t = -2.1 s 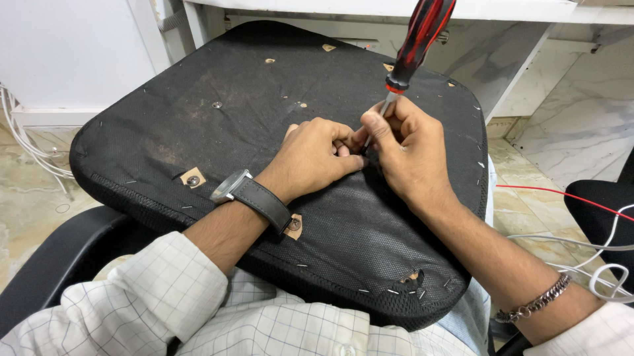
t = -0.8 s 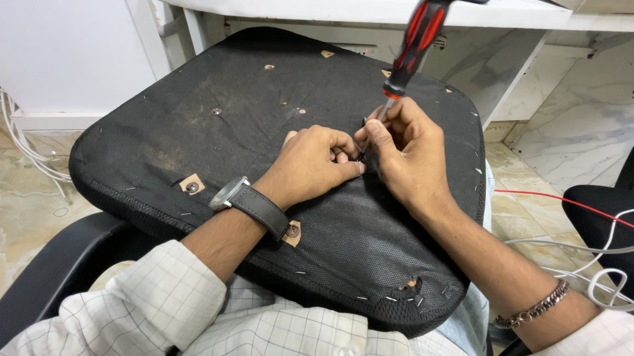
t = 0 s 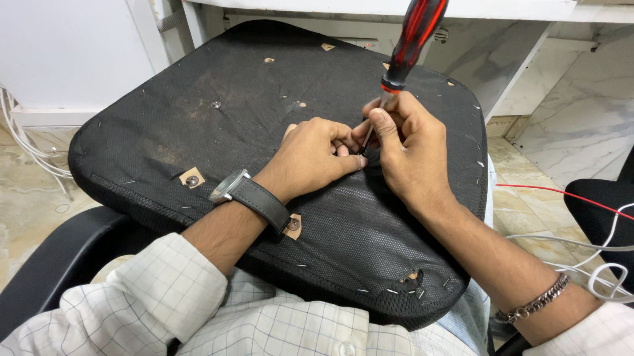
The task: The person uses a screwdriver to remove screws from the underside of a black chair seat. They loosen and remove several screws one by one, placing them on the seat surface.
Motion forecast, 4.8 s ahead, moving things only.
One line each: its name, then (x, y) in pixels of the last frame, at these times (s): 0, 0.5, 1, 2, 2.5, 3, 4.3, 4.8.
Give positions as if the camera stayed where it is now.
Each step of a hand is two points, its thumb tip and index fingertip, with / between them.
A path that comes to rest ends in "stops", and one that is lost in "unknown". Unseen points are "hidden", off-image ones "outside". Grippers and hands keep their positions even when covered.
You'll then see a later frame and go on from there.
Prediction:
right hand: (373, 111)/(371, 115) (373, 113)/(370, 119) (375, 110)/(367, 111) (366, 117)/(367, 124) (361, 120)/(375, 131) (365, 118)/(372, 129) (367, 117)/(382, 125) (364, 119)/(372, 121)

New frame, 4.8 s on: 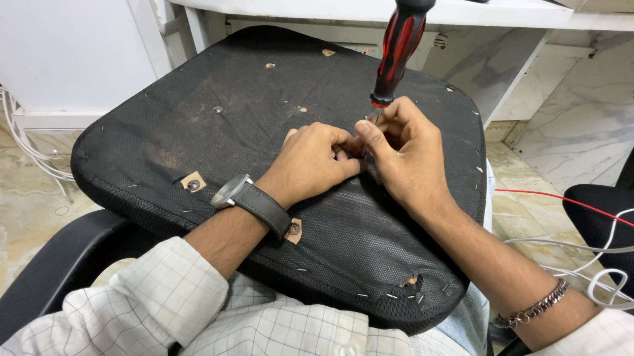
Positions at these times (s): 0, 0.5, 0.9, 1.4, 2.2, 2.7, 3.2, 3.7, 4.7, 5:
right hand: (364, 125)/(371, 127) (369, 121)/(372, 129) (376, 117)/(363, 122) (365, 122)/(359, 128) (372, 120)/(368, 131) (373, 117)/(368, 124) (371, 120)/(367, 128) (366, 122)/(377, 134) (366, 123)/(364, 126) (364, 129)/(362, 131)

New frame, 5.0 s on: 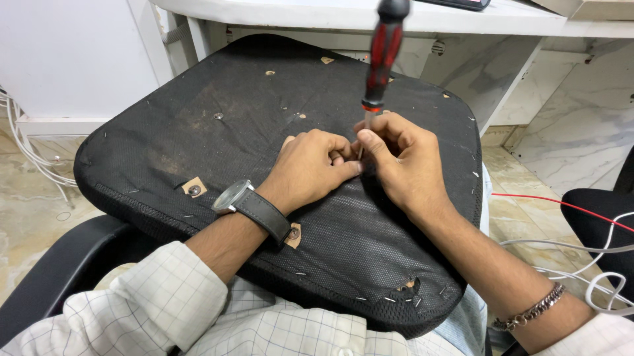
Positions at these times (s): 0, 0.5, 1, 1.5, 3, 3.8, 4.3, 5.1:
red and black screwdriver: (375, 85) (358, 87) (375, 88) (382, 89) (385, 88) (402, 87) (474, 79) (442, 85)
left hand: (362, 169)/(349, 167) (354, 169)/(346, 168) (358, 171)/(349, 170) (356, 172)/(350, 170) (354, 171)/(347, 169) (358, 170)/(349, 166) (335, 132)/(341, 100) (363, 124)/(355, 127)
right hand: (363, 135)/(362, 137) (358, 138)/(355, 134) (360, 136)/(364, 136) (360, 133)/(362, 136) (359, 130)/(363, 137) (367, 125)/(360, 120) (438, 91)/(435, 110) (443, 93)/(452, 101)

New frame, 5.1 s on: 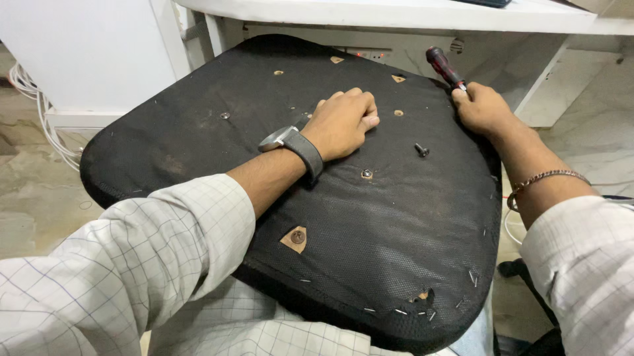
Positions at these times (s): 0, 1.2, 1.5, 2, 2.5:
red and black screwdriver: (455, 82) (489, 122) (493, 157) (486, 189) (438, 118)
black chair seat: (297, 171) (322, 170) (304, 179) (289, 189) (290, 194)
dark metal screw: hidden (189, 87) (172, 72) (245, 96) hidden
left hand: (375, 120)/(368, 123) (183, 86)/(194, 96) (166, 72)/(176, 82) (239, 104)/(244, 109) (377, 138)/(378, 141)
right hand: (456, 91)/(466, 99) (493, 131)/(509, 138) (494, 166)/(509, 180) (488, 213)/(506, 229) (442, 133)/(438, 153)

